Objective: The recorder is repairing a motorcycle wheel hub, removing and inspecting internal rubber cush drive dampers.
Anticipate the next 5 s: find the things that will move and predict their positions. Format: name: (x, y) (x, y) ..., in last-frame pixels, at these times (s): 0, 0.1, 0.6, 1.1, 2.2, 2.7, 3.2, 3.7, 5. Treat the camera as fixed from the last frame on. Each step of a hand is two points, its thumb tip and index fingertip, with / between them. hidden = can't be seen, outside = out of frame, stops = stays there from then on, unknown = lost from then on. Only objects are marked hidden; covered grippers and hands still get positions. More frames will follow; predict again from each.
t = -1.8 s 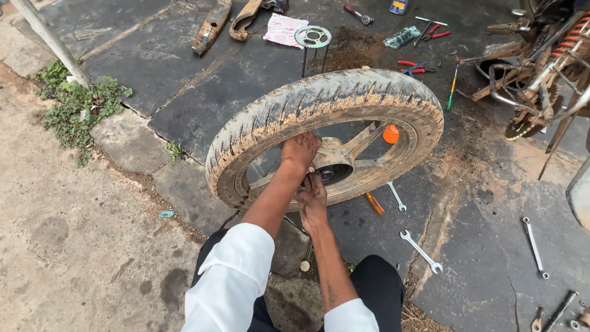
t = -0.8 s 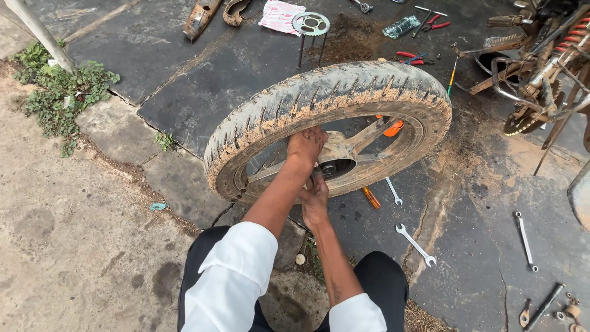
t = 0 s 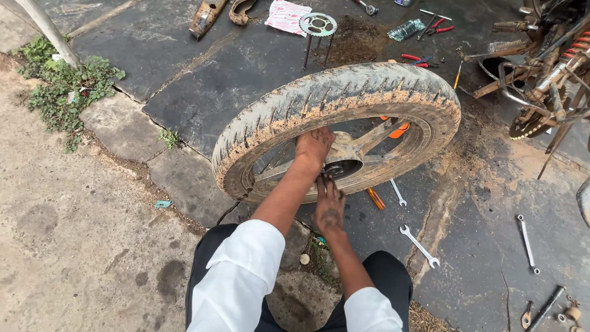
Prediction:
muddy motorcycle wheel: (338, 138) (337, 140) (338, 139) (337, 138) (336, 135) (339, 134) (342, 134) (341, 128) (355, 152)
left hand: (317, 153)/(329, 130) (316, 154)/(328, 130) (315, 158)/(328, 127) (313, 156)/(327, 126) (311, 158)/(322, 124) (313, 161)/(324, 126) (313, 157)/(329, 129) (326, 143)/(330, 137) (311, 166)/(315, 156)
right hand: (315, 215)/(323, 175) (312, 212)/(323, 175) (298, 200)/(314, 171) (304, 209)/(317, 173) (309, 211)/(317, 173) (299, 202)/(312, 171) (300, 198)/(313, 172) (304, 184)/(311, 170) (341, 171)/(331, 174)

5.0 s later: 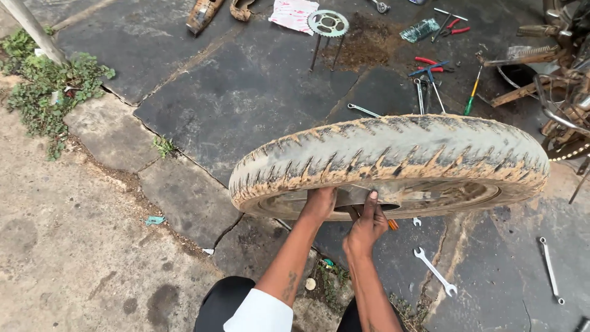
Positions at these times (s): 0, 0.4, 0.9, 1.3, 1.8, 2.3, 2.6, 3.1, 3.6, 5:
muddy motorcycle wheel: (387, 173) (391, 169) (373, 168) (374, 171) (362, 162) (363, 167) (364, 167) (362, 171) (363, 165) (362, 166)
left hand: (335, 183)/(340, 173) (358, 179)/(348, 183) (352, 184)/(363, 160) (369, 188)/(375, 163) (365, 181)/(365, 156) (362, 184)/(356, 162) (376, 201)/(372, 160) (375, 200)/(371, 160) (375, 197)/(371, 157) (369, 191)/(349, 155)
right hand: (374, 195)/(361, 197) (375, 189)/(364, 188) (361, 183)/(352, 183) (317, 220)/(339, 196) (328, 231)/(343, 197) (310, 230)/(332, 197) (317, 235)/(338, 197) (315, 238)/(333, 199) (346, 230)/(347, 198) (332, 237)/(346, 205)

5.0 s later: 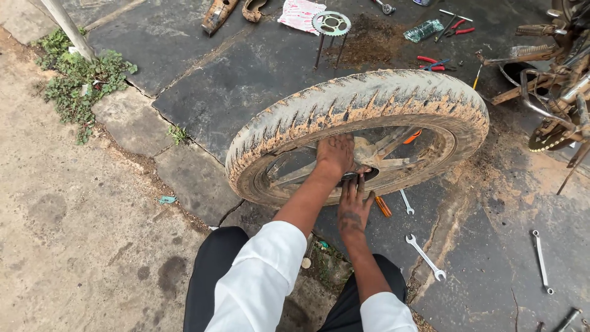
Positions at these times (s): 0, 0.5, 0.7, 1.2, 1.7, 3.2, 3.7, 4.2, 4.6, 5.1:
muddy motorcycle wheel: (358, 142) (355, 140) (355, 142) (349, 138) (346, 136) (346, 137) (345, 139) (344, 139) (349, 139) (349, 142)
left hand: (364, 164)/(346, 132) (353, 149)/(347, 129) (349, 150)/(347, 130) (357, 161)/(342, 125) (358, 163)/(340, 124) (346, 154)/(335, 127) (349, 160)/(334, 127) (353, 164)/(333, 127) (357, 166)/(336, 128) (360, 170)/(339, 130)
right hand: (329, 210)/(343, 179) (305, 195)/(323, 172) (338, 210)/(343, 175) (307, 200)/(327, 168) (324, 210)/(337, 173) (331, 202)/(336, 168) (320, 204)/(329, 168) (341, 203)/(338, 173) (336, 210)/(336, 173) (309, 206)/(329, 171)

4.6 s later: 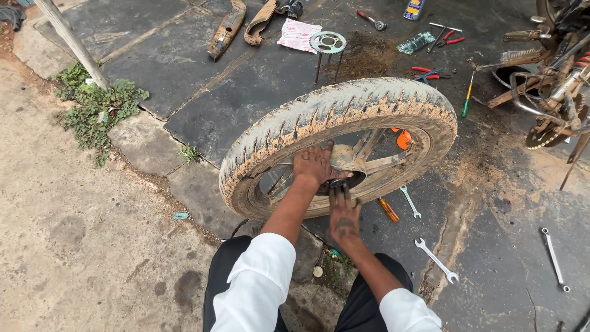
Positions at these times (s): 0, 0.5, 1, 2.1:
right hand: (330, 220)/(328, 184) (301, 217)/(321, 183) (337, 221)/(332, 186) (335, 213)/(329, 185)

